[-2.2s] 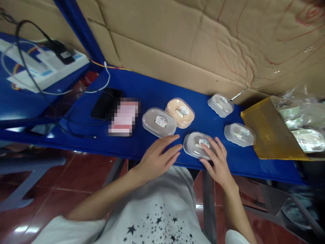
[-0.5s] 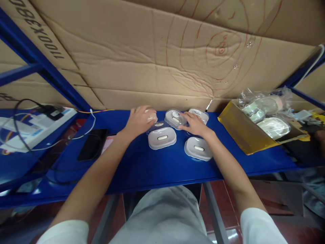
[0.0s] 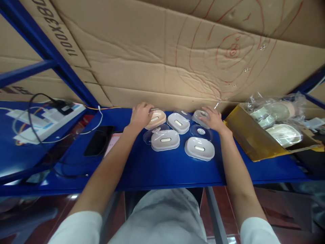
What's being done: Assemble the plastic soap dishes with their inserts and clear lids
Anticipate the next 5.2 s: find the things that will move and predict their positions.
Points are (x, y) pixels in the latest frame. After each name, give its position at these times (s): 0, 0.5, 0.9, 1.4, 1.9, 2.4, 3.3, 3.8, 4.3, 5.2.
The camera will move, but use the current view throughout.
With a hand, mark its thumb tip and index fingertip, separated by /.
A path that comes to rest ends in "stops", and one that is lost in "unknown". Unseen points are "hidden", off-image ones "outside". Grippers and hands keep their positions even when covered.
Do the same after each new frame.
gray slotted soap dish insert: (165, 140) (165, 140) (165, 140) (165, 140) (174, 145) (170, 144) (177, 137) (173, 131) (170, 130) (170, 130)
gray slotted soap dish insert: (200, 148) (200, 148) (200, 148) (200, 148) (200, 148) (200, 148) (189, 157) (202, 130) (205, 126) (205, 126)
gray slotted soap dish insert: (201, 118) (201, 118) (201, 118) (200, 120) (208, 118) stops
clear lid with sticker: (202, 115) (202, 115) (207, 117) (212, 118) (218, 119) stops
cream soap dish base: hidden hidden hidden hidden hidden hidden (176, 144) (176, 144) (176, 144) (164, 147)
cream soap dish base: hidden hidden hidden hidden hidden hidden (186, 167) (186, 167) (189, 159) (190, 154)
left hand: (153, 112)/(154, 108) (158, 122)/(156, 120) (161, 123)/(158, 120) (158, 118)/(157, 117) (179, 144)/(175, 138) (168, 155)/(169, 147) (177, 137)/(176, 137) (175, 137)/(181, 131) (152, 155)/(155, 148) (164, 167)/(164, 158)
right hand: (199, 116)/(199, 109) (201, 118)/(203, 112) (205, 117)/(203, 115) (200, 120)/(199, 117) (190, 123)/(189, 120) (181, 128)/(180, 123) (192, 169)/(188, 158) (205, 138)/(201, 132) (196, 176)/(190, 167) (204, 166)/(199, 158)

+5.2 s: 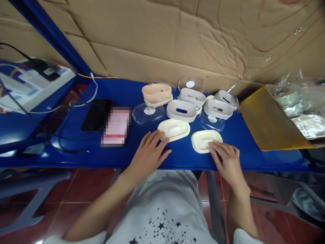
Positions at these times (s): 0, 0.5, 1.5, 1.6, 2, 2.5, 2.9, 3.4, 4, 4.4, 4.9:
gray slotted soap dish insert: (181, 110) (180, 118) (174, 146) (174, 148) (173, 149) (173, 146) (172, 145) (172, 146) (172, 146) (173, 145) (155, 117)
clear lid with sticker: (149, 113) (149, 113) (149, 113) (149, 113) (149, 113) (149, 113) (151, 114) (173, 144) (173, 143) (173, 143) (155, 114)
cream soap dish base: (174, 129) (170, 142) (173, 159) (173, 159) (173, 160) (173, 156) (172, 155) hidden hidden hidden hidden
cream soap dish base: (207, 141) (207, 142) (207, 142) (207, 142) (207, 142) (207, 142) (213, 142) stops
left hand: (170, 149)/(170, 140) (161, 153)/(162, 141) (166, 161)/(168, 150) (166, 161)/(167, 148) (163, 160)/(164, 152) (162, 158)/(164, 149) (150, 123)/(146, 105) (166, 159)/(168, 137) (164, 157)/(165, 146) (164, 156)/(165, 148) (154, 129)/(156, 121)
right hand: (212, 152)/(207, 144) (187, 128)/(180, 125) (180, 163)/(174, 152) (180, 163)/(177, 147) (182, 163)/(181, 153) (180, 162)/(178, 152) (198, 150)/(199, 134) (182, 160)/(180, 144) (183, 159)/(180, 146) (181, 159)/(179, 147) (208, 152)/(210, 142)

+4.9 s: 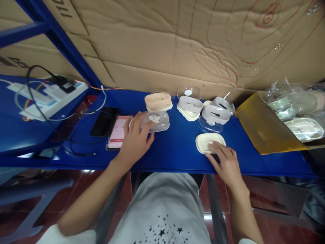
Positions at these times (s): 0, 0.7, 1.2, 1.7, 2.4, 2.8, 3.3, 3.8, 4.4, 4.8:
gray slotted soap dish insert: (215, 115) (215, 115) (207, 122) (179, 146) (181, 148) (176, 142) (173, 146) (175, 148) stops
clear lid with sticker: (210, 125) (208, 137) (207, 139) (207, 139) (207, 139) (210, 137) (192, 137) (175, 145) stops
cream soap dish base: (210, 143) (174, 149) (178, 148) (179, 157) (181, 158) (177, 151) hidden hidden hidden hidden
left hand: (155, 133)/(156, 126) (164, 159)/(165, 158) (172, 161)/(174, 151) (168, 157)/(170, 155) (172, 159)/(171, 158) (166, 154)/(170, 149) (170, 157)/(173, 141) (165, 156)/(169, 147) (164, 159)/(165, 151) (164, 159)/(164, 151)
right hand: (206, 155)/(207, 145) (211, 145)/(211, 135) (213, 137)/(209, 131) (193, 159)/(186, 154) (193, 161)/(187, 156) (209, 150)/(214, 137) (199, 152)/(204, 143) (184, 161)/(187, 152) (183, 161)/(180, 152) (182, 162)/(180, 154)

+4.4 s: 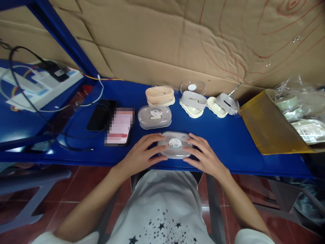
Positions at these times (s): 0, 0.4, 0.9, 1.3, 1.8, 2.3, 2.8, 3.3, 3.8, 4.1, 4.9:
gray slotted soap dish insert: (176, 146) (176, 146) (176, 128) (176, 123) stops
gray slotted soap dish insert: (227, 104) (227, 104) (227, 104) (227, 104) (222, 108) (212, 137) (200, 145) (191, 145) (188, 146) stops
gray slotted soap dish insert: (193, 100) (193, 100) (193, 100) (193, 100) (193, 100) (193, 100) (193, 100) (193, 100) (193, 100) (193, 101) (190, 144)
clear lid with sticker: (175, 144) (176, 144) (175, 126) (176, 121) stops
cream soap dish base: (216, 107) (216, 107) (219, 106) (215, 126) (216, 147) (203, 143) (191, 149) (192, 154) (191, 156) hidden hidden
left hand: (165, 157)/(167, 148) (165, 157)/(166, 149) (168, 137)/(167, 131) (180, 148)/(183, 141) (203, 162)/(209, 159) (191, 155)/(195, 151) (182, 162)/(187, 151) (177, 155)/(182, 151) (175, 157)/(179, 154) (176, 158)/(180, 154) (177, 157)/(180, 151)
right hand: (185, 159)/(183, 151) (184, 161)/(183, 152) (203, 125)/(204, 112) (215, 125)/(213, 120) (220, 113)/(218, 108) (208, 150)/(205, 139) (205, 165)/(205, 150) (205, 158)/(201, 151) (201, 160)/(197, 153) (201, 116)/(201, 105) (203, 157)/(199, 150)

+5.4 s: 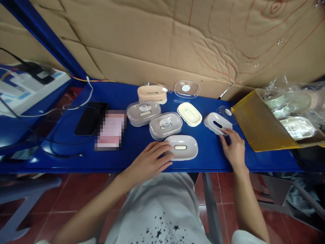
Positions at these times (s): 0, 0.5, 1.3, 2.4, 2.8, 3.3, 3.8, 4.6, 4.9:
gray slotted soap dish insert: (181, 147) (180, 149) (182, 149) (182, 147) (182, 146) (181, 138) (183, 131) stops
gray slotted soap dish insert: (218, 124) (218, 122) (218, 122) (218, 122) (218, 122) (218, 122) (225, 129) (220, 153) (185, 159)
clear lid with sticker: (187, 88) (187, 90) (182, 146) (182, 144) (182, 143) (180, 136) (183, 129) stops
clear lid with sticker: (226, 114) (226, 114) (226, 114) (226, 114) (229, 119) stops
cream soap dish base: (189, 114) (189, 114) (189, 114) (189, 114) (189, 114) (205, 131) (218, 147) (179, 162) (165, 161)
left hand: (171, 162)/(174, 159) (169, 161)/(171, 159) (169, 159)/(176, 152) (172, 158)/(176, 153) (172, 157)/(176, 152) (172, 149)/(175, 144) (195, 159)/(205, 151) (170, 171)/(175, 163) (165, 168)/(164, 152)
right hand: (221, 136)/(221, 130) (195, 93)/(200, 81) (196, 154)/(196, 149) (223, 135)/(221, 124) (230, 128)/(228, 120) (209, 144)/(207, 141) (227, 143)/(226, 134) (222, 169)/(222, 160) (195, 174)/(192, 166)

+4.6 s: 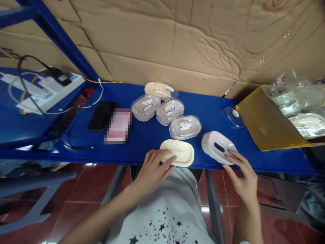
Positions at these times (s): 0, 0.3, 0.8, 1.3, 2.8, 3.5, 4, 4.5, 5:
gray slotted soap dish insert: (170, 111) (170, 111) (170, 111) (170, 111) (170, 111) (170, 111) (170, 111) (174, 108) (194, 106)
gray slotted soap dish insert: (185, 127) (185, 127) (185, 127) (185, 127) (185, 127) (185, 127) (185, 127) (185, 127) (216, 111)
gray slotted soap dish insert: (219, 147) (184, 151) (172, 150) (182, 155) (179, 155) (178, 152) (186, 151) (217, 135) (239, 137)
clear lid with sticker: (170, 109) (170, 109) (170, 109) (170, 109) (170, 109) (170, 109) (170, 109) (174, 106) (194, 104)
clear lid with sticker: (185, 125) (185, 125) (185, 125) (185, 125) (185, 125) (185, 125) (185, 125) (185, 125) (217, 109)
clear lid with sticker: (234, 117) (234, 117) (234, 117) (222, 130) (180, 152) (179, 150) (186, 148) (218, 133) (240, 134)
cream soap dish base: (177, 152) (165, 151) (172, 161) hidden hidden hidden hidden hidden hidden
left hand: (172, 165)/(176, 158) (167, 162)/(166, 146) (163, 162)/(166, 154) (172, 168)/(174, 162) (170, 167)/(174, 152) (169, 166)/(171, 151) (170, 163)/(173, 146) (181, 128)/(180, 114) (158, 115)/(159, 100)
right hand: (224, 165)/(224, 156) (195, 169)/(192, 160) (206, 153)/(205, 139) (223, 141)/(233, 128) (186, 169)/(186, 154) (186, 166)/(180, 154) (194, 163)/(189, 152) (203, 144)/(202, 130) (200, 125)/(199, 114)

